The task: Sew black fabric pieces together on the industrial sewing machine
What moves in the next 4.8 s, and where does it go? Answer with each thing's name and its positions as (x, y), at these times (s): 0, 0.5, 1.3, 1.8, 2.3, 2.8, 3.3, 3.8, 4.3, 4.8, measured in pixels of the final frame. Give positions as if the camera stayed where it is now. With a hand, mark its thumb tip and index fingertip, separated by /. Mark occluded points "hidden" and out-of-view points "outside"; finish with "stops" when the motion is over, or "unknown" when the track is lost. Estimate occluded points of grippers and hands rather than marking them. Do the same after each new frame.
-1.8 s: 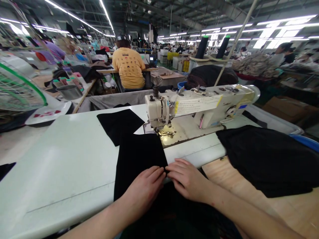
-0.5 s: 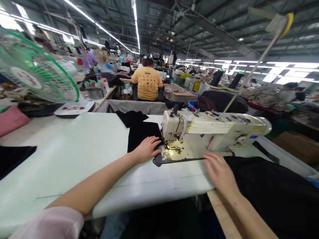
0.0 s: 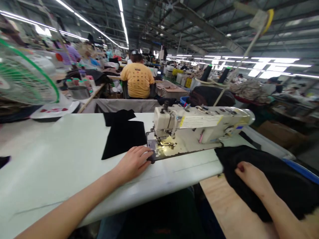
black fabric piece: (269, 178) (273, 181) (232, 199) (186, 195) (162, 192) (155, 176) (153, 188) (155, 192) (155, 190) (165, 185)
left hand: (148, 161)/(153, 155) (174, 180)/(182, 173) (174, 143)/(170, 149) unknown
right hand: (236, 169)/(239, 172) (253, 154)/(253, 159) (225, 166)/(223, 171) unknown

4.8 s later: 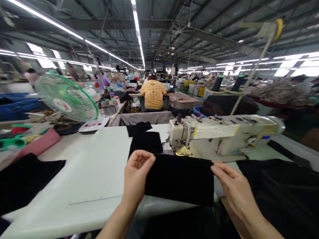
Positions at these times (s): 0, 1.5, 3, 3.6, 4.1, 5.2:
black fabric piece: (179, 180) (186, 183) (165, 166) (166, 152) (161, 142) (147, 142)
left hand: (153, 158)/(147, 158) (156, 141)/(156, 140) (178, 181)/(179, 183) (175, 175)/(179, 175) (172, 156)/(174, 155) (179, 172)/(181, 158)
right hand: (210, 167)/(210, 166) (186, 209)/(187, 210) (192, 207)/(182, 200) (182, 176)/(177, 174) (179, 160)/(176, 159) (266, 209)/(272, 219)

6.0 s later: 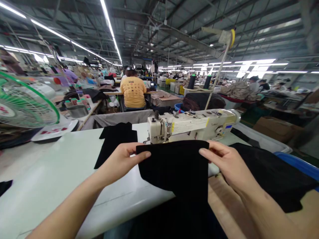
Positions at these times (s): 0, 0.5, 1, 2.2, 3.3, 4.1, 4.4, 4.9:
black fabric piece: (177, 173) (165, 180) (154, 187) (155, 179) (155, 170) (136, 184) (138, 197) (141, 182)

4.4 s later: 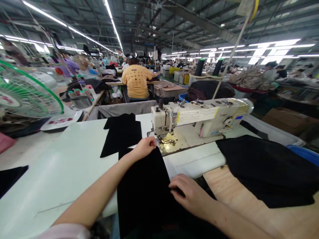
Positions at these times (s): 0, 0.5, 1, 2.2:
black fabric piece: (142, 186) (144, 172) (144, 172) (139, 134)
left hand: (154, 146)/(154, 146) (157, 142)/(156, 141) (157, 141)/(157, 139) (158, 148)/(160, 143)
right hand: (174, 189)/(170, 192) (175, 182)/(171, 185) (174, 183)/(168, 184) (164, 149)/(161, 147)

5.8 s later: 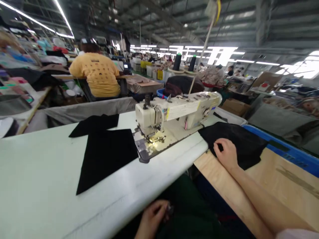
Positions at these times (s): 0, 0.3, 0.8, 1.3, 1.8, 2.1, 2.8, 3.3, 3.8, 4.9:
metal bobbin case: hidden (177, 185) (179, 185) (176, 172) (163, 157) stops
empty metal bobbin: hidden hidden hidden hidden (204, 154) (217, 146) (219, 133) (191, 92) (185, 93) (183, 95)
right hand: (214, 145)/(214, 147) (197, 168)/(194, 169) (192, 175)/(190, 179) (190, 159)/(183, 167) (207, 157)/(199, 150) (221, 146)/(213, 144) (226, 131)/(217, 131) (192, 93)/(191, 92) (190, 98)/(182, 97) (184, 92)/(185, 87)

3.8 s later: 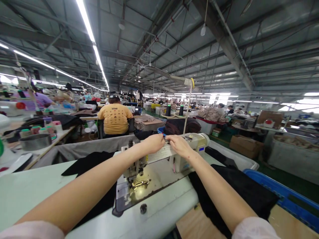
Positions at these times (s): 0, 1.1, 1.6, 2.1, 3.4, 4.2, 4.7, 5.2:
left hand: (163, 142)/(162, 145) (163, 143)/(159, 142) (165, 144)/(161, 142) (165, 143)/(161, 142) (166, 140)/(161, 139) (164, 140)/(168, 139) stops
right hand: (170, 142)/(163, 142) (166, 137)/(168, 133) (166, 139)/(167, 134) (168, 138)/(169, 133) (168, 138)/(170, 138) (167, 136)/(168, 134) (184, 124)/(186, 123) (183, 145)/(184, 150)

